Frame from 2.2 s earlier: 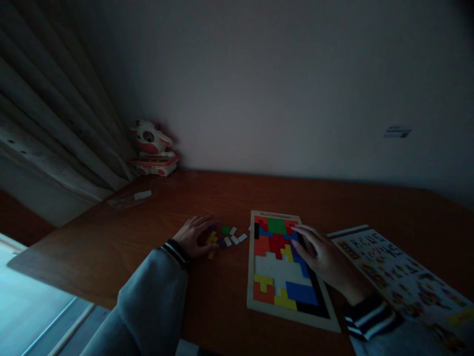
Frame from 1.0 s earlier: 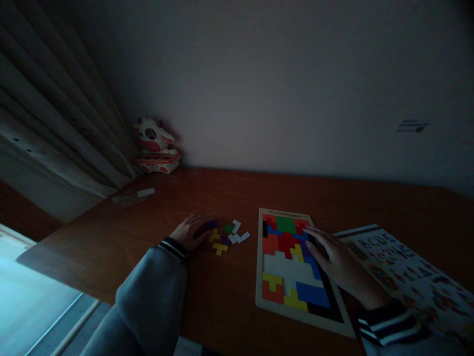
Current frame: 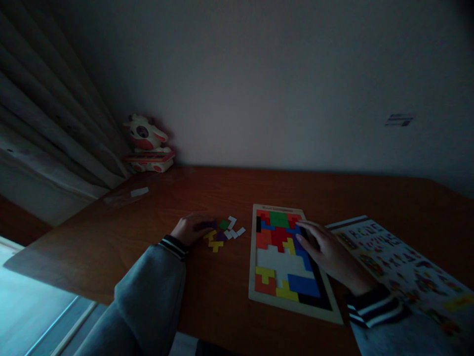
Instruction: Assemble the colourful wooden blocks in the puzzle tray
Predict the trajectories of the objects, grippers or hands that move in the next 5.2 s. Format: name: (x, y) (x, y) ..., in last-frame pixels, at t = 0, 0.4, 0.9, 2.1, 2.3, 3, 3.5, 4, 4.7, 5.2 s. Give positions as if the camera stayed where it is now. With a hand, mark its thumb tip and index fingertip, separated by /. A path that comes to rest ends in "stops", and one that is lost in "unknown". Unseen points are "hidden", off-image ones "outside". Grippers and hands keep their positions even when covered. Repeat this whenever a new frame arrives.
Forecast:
purple wooden block: (206, 224) (203, 225) (255, 230) (271, 243) (271, 244) (272, 245) (273, 245) (281, 237) (308, 225) (310, 223)
purple wooden block: (301, 232) (302, 232) (297, 234) (307, 250) (309, 261) (301, 266) (304, 269) stops
left hand: (212, 228)/(213, 221) (213, 227)/(213, 223) (259, 234)/(257, 229) (282, 251)/(282, 243) (282, 251)/(283, 245) (282, 251)/(281, 246) (283, 251)/(282, 246) (283, 243)/(280, 240) (219, 240)/(223, 230) (218, 248)/(225, 233)
right hand: (301, 236)/(296, 224) (300, 236)/(296, 225) (299, 236)/(293, 229) (314, 259)/(305, 250) (317, 271)/(305, 257) (305, 280)/(295, 269) (311, 272)/(304, 268) (288, 244)/(284, 239) (308, 229)/(311, 234) (309, 227)/(313, 233)

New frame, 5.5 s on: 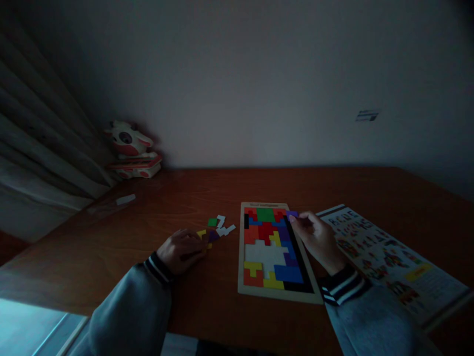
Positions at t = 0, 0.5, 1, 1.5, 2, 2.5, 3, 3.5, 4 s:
yellow T-shaped block: (206, 246) (215, 248) (266, 228) (259, 230) (263, 239) (266, 250) (269, 264) (270, 270) (270, 275)
left hand: (201, 252)/(209, 246) (214, 250)/(219, 244) (264, 229)/(269, 229) (256, 232)/(260, 229) (266, 244)/(266, 240) (264, 255)/(273, 251) (271, 268)/(273, 259) (269, 272)/(275, 265) (263, 249)/(268, 248)
right hand: (292, 219)/(297, 224) (290, 220)/(294, 223) (290, 219)/(294, 222) (295, 211)/(300, 215) (296, 212)/(301, 215) stops

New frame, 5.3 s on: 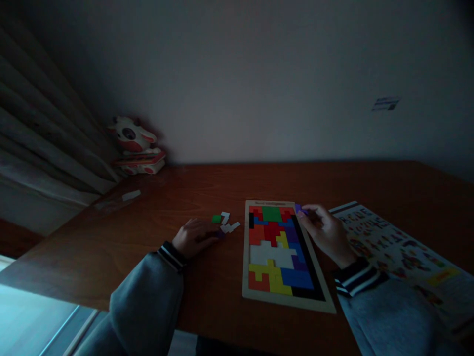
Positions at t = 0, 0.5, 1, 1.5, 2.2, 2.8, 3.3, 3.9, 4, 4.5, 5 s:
purple wooden block: (300, 209) (297, 209) (297, 209) (297, 209) (298, 209) (298, 210) (293, 212) (279, 239) (278, 242) (278, 250) (278, 250)
dark purple wooden block: (217, 233) (276, 244) (289, 255) stops
left hand: (217, 239)/(220, 230) (276, 249)/(275, 240) (287, 263)/(290, 254) (286, 255)/(286, 249) (294, 267)/(289, 258) (291, 271)/(291, 259) (276, 237)/(281, 231) (272, 241)/(277, 238) (268, 241)/(278, 238) (264, 235)/(276, 232) (264, 236)/(275, 233)
right hand: (300, 214)/(301, 212) (299, 215)/(299, 212) (299, 214)/(299, 212) (299, 214)/(299, 211) (298, 215)/(298, 212) (299, 215)/(299, 212) (296, 217)/(293, 214) (283, 242)/(279, 239) (282, 244)/(280, 242) (279, 243)/(277, 236) (284, 231)/(279, 232)

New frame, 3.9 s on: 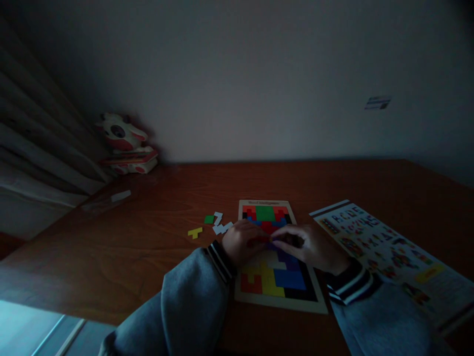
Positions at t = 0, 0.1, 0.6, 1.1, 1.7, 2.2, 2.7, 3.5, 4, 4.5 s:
purple wooden block: (272, 240) (271, 243) (271, 251) stops
green square block: (209, 220) (209, 220) (209, 220) (209, 220) (209, 220) (210, 223) (245, 233) (259, 248) stops
left hand: (265, 242)/(270, 238) (260, 241)/(270, 239) (257, 236)/(269, 233) (257, 237)/(268, 233) (220, 221)/(223, 216) (210, 224)/(212, 217) (243, 240)/(243, 230) (257, 255)/(260, 249) (223, 231)/(225, 219) (217, 236)/(220, 217)
right hand: (275, 243)/(272, 240) (275, 245)/(273, 243) (272, 244)/(270, 236) (277, 232)/(272, 232) (286, 221)/(282, 218) (293, 215)/(290, 211) stops

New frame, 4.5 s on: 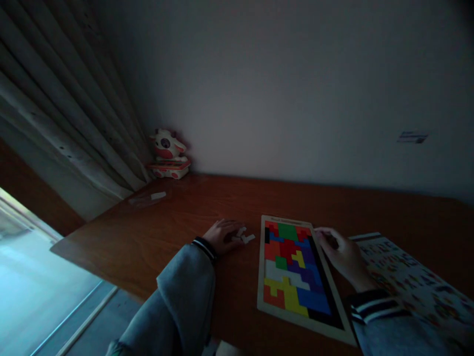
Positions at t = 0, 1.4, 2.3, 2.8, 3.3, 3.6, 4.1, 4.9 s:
yellow T-shaped block: hidden (267, 233) (266, 243) (265, 245) (280, 260) (280, 271) stops
left hand: (241, 242)/(244, 226) (271, 240)/(269, 234) (270, 252)/(271, 238) (261, 250)/(265, 241) (275, 260)/(278, 257) (276, 267)/(278, 254) (277, 270)/(279, 247) (249, 243)/(254, 231)
right hand: (318, 233)/(316, 233) (280, 237)/(276, 235) (286, 239)/(282, 235) (288, 238)/(285, 236) (281, 259)/(281, 260) (280, 267)/(284, 270) (288, 251)/(284, 247) (295, 238)/(292, 237)

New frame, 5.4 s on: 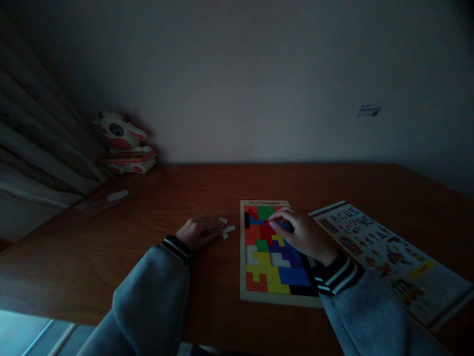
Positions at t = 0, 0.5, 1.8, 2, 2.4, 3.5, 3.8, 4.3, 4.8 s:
purple wooden block: (276, 249) (276, 247) (274, 245) (273, 244) (275, 232) (254, 235) (250, 230) (246, 249) (247, 252)
left hand: (220, 234)/(226, 227) (223, 237)/(228, 226) (226, 240)/(229, 229) (226, 240)/(229, 229) (226, 240)/(228, 230) (250, 238)/(253, 233) (237, 222)/(241, 219) stops
right hand: (272, 225)/(271, 223) (273, 253)/(272, 241) (275, 251)/(272, 245) (276, 249)/(271, 245) (275, 233)/(271, 235) (259, 238)/(256, 236) (254, 230)/(247, 225) (243, 246)/(244, 246) (244, 247)/(250, 237)

